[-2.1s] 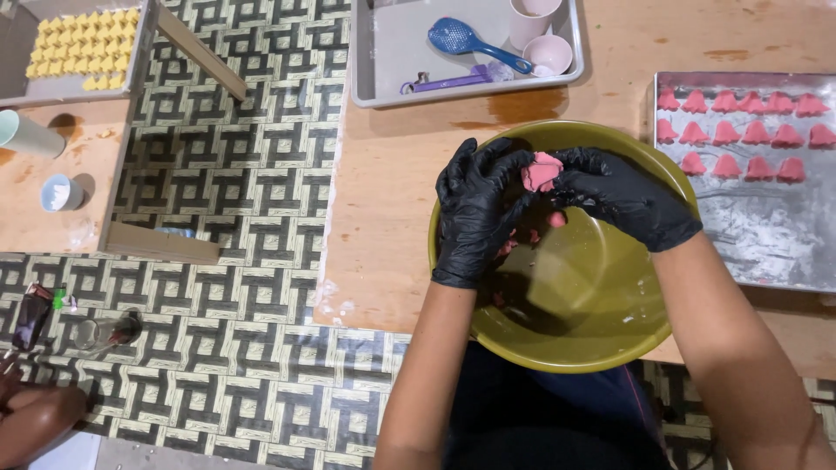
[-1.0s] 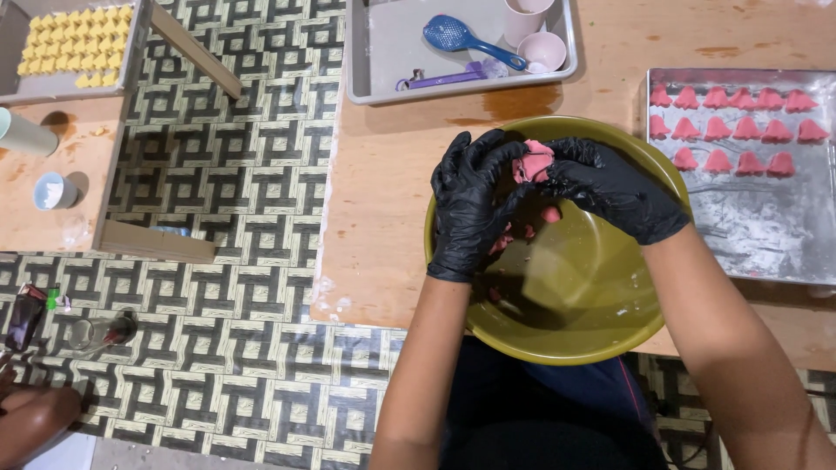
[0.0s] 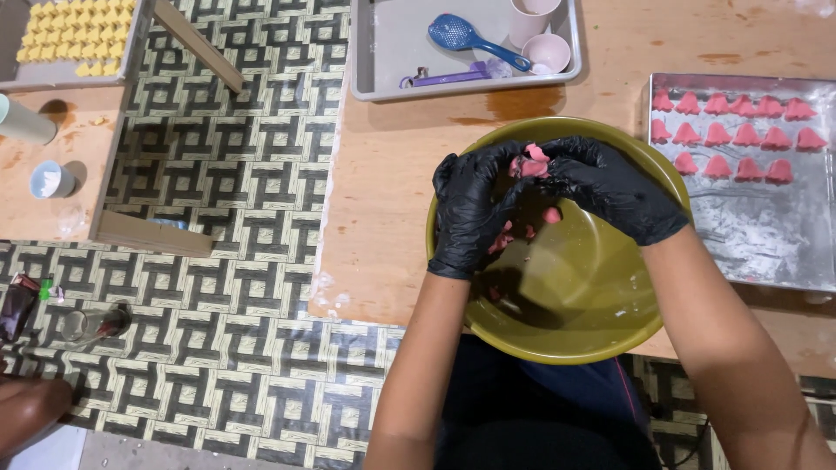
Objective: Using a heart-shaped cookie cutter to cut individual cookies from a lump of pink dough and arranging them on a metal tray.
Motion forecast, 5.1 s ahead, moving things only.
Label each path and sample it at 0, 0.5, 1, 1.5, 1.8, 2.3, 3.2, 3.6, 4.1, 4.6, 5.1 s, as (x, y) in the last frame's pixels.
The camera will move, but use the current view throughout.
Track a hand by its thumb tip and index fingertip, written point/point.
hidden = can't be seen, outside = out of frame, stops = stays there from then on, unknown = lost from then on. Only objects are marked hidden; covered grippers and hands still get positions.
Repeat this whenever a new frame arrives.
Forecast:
pink dough piece: (532, 163) (529, 166) (524, 167) (510, 165) (510, 166) (526, 152) (530, 166) (536, 165) (538, 163) (540, 163) (536, 169)
left hand: (532, 179)/(524, 150) (532, 177)/(520, 143) (533, 174)/(522, 143) (524, 170)/(508, 142) (527, 169)/(509, 142) (528, 172)/(508, 138) (527, 184)/(519, 143) (519, 186)/(514, 149) (518, 174)/(514, 153) (504, 168)/(501, 155) (514, 173)/(515, 156)
right hand: (545, 158)/(536, 151) (536, 154)/(532, 158) (531, 155)/(527, 151) (522, 188)/(517, 165) (528, 170)/(522, 151) (524, 159)/(523, 143) (540, 151)/(535, 145) (553, 145)/(546, 138) (559, 145)/(552, 139) (558, 145)/(552, 143) (551, 146)/(544, 141)

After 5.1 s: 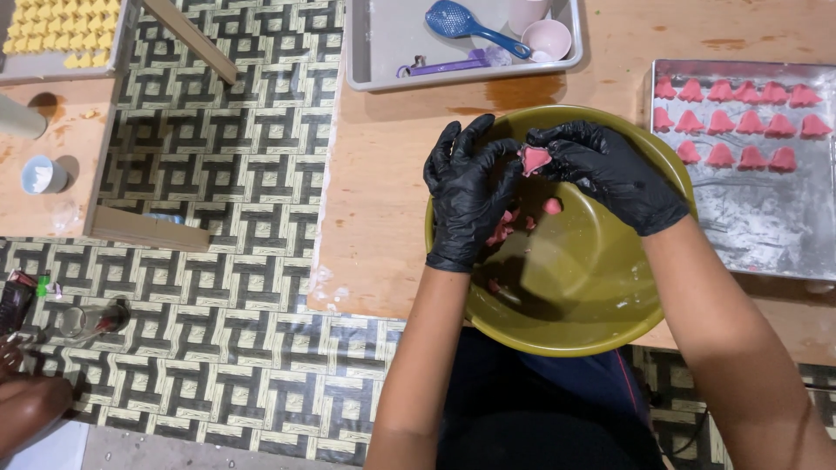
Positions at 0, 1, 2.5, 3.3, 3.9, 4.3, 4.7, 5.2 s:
metal cookie cutter: (534, 161) (535, 158) (526, 142) (509, 136) stops
pink dough piece: (536, 159) (536, 157) (531, 148) (546, 140) stops
left hand: (514, 163)/(514, 146) (525, 176)/(522, 136) (528, 162)/(507, 123) (520, 152)/(491, 123) stops
right hand: (551, 136)/(544, 131) (548, 135)/(540, 130) (561, 140)/(547, 130) (550, 141)/(542, 122) (536, 147)/(531, 119) (546, 147)/(542, 123) (548, 149)/(543, 120) (554, 139)/(546, 115)

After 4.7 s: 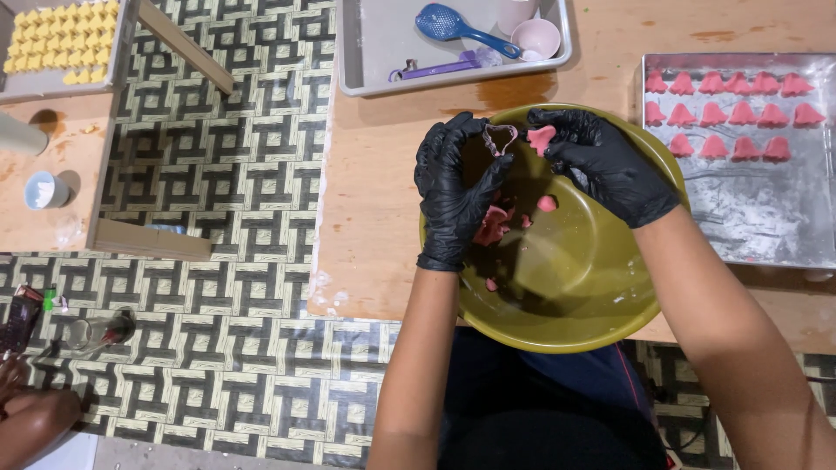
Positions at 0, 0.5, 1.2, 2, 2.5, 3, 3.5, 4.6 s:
metal cookie cutter: (500, 138) (501, 138) (501, 138) (504, 139) (548, 173) (550, 173) (548, 171) (560, 175)
pink dough piece: (539, 138) (542, 137) (546, 128) (540, 143) (548, 135) (554, 132) (562, 125) (821, 153)
left hand: (510, 155)/(479, 125) (511, 155)/(482, 126) (512, 155)/(482, 124) (514, 157)/(485, 125) (561, 196)/(547, 152) (565, 198)/(553, 152) (548, 193)/(538, 149) (563, 191)/(554, 159)
right hand: (538, 149)/(532, 120) (544, 139)/(535, 115) (548, 140)/(543, 114) (545, 144)/(543, 114) (551, 133)/(550, 104) (553, 131)/(554, 101) (567, 121)/(570, 94) (811, 151)/(828, 138)

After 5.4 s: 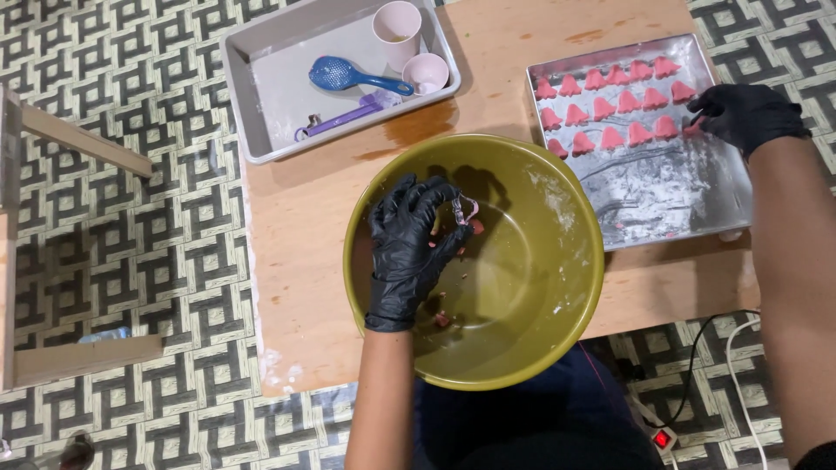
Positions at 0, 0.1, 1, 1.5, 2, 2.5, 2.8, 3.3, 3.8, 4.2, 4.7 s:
metal cookie cutter: (465, 210) (465, 210) (466, 205) (400, 180) (401, 181) (402, 187) (398, 188) (404, 192) (408, 196) stops
pink dough piece: (477, 227) (477, 227) (477, 227) (477, 227) (470, 204) (460, 170) (455, 171) (456, 157) (465, 160) stops
left hand: (466, 226)/(454, 194) (465, 226)/(455, 195) (467, 219)/(456, 190) (416, 192)/(381, 169) (412, 192)/(383, 174) (416, 196)/(384, 174) (421, 195)/(392, 177) (422, 202)/(396, 186) (431, 204)/(396, 184) stops
right hand: (696, 124)/(694, 107) (700, 126)/(696, 111) (708, 103)/(698, 78) (466, 176)/(460, 158) (464, 223)/(466, 210) (453, 165)/(447, 152) (454, 164)/(447, 152) (457, 148)/(449, 138) (465, 145)/(461, 139) (455, 158)/(452, 140) (455, 162)/(450, 136)

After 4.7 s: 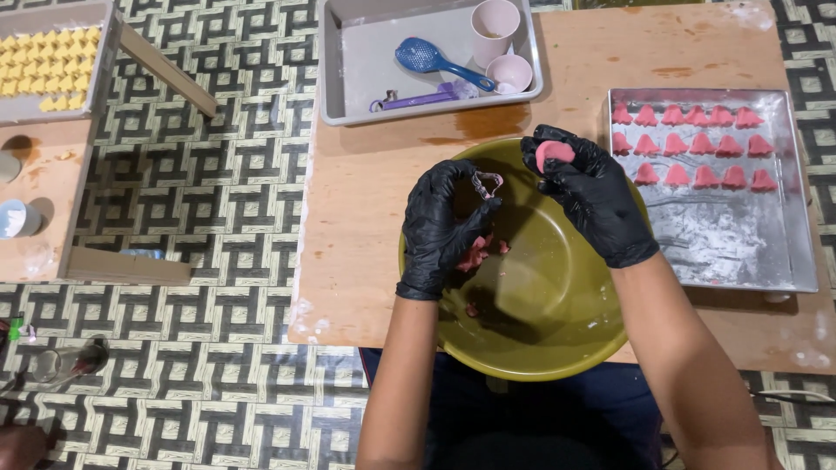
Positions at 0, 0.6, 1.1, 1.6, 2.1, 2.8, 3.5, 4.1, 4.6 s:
metal cookie cutter: (487, 185) (488, 185) (487, 185) (489, 189) (487, 189) (489, 189) (500, 192) (512, 193) (514, 192)
pink dough piece: (554, 155) (553, 154) (560, 156) (545, 168) (541, 172) (546, 167) (527, 177) (510, 193) (512, 192)
left hand: (506, 196)/(477, 172) (507, 199)/(478, 171) (509, 197)/(479, 167) (510, 199)/(483, 171) (510, 198)/(483, 172) (510, 200)/(481, 172) (508, 207)/(485, 170) (512, 212)/(501, 172) (509, 210)/(500, 166)
right hand: (541, 160)/(541, 135) (541, 163)/(543, 136) (546, 162)/(545, 143) (542, 160)/(536, 149) (545, 154)/(533, 154) (553, 155)/(537, 151) (525, 172)/(519, 153) (496, 191)/(496, 161) (519, 188)/(509, 171)

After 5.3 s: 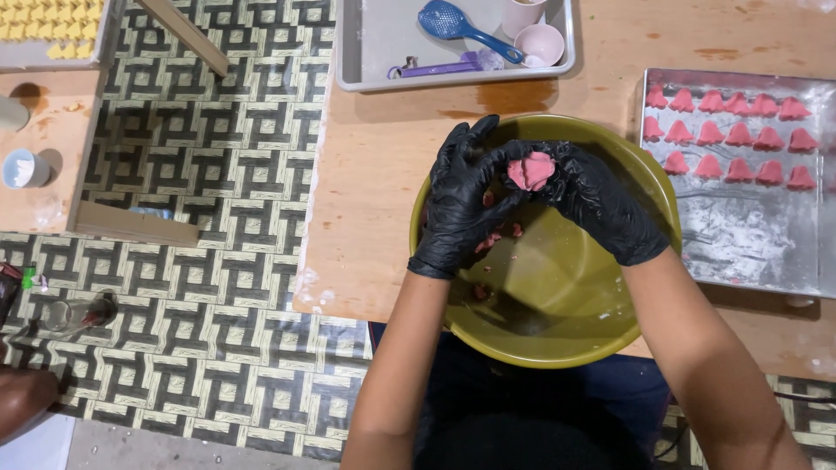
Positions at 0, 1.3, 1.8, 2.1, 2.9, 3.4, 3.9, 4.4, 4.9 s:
right hand: (537, 167)/(526, 148) (531, 153)/(518, 140) (561, 141)/(530, 143) (572, 135)/(535, 143) (559, 140)/(528, 148) (554, 144)/(546, 150) (551, 134)/(540, 145) (553, 135)/(542, 139) (550, 135)/(540, 131)

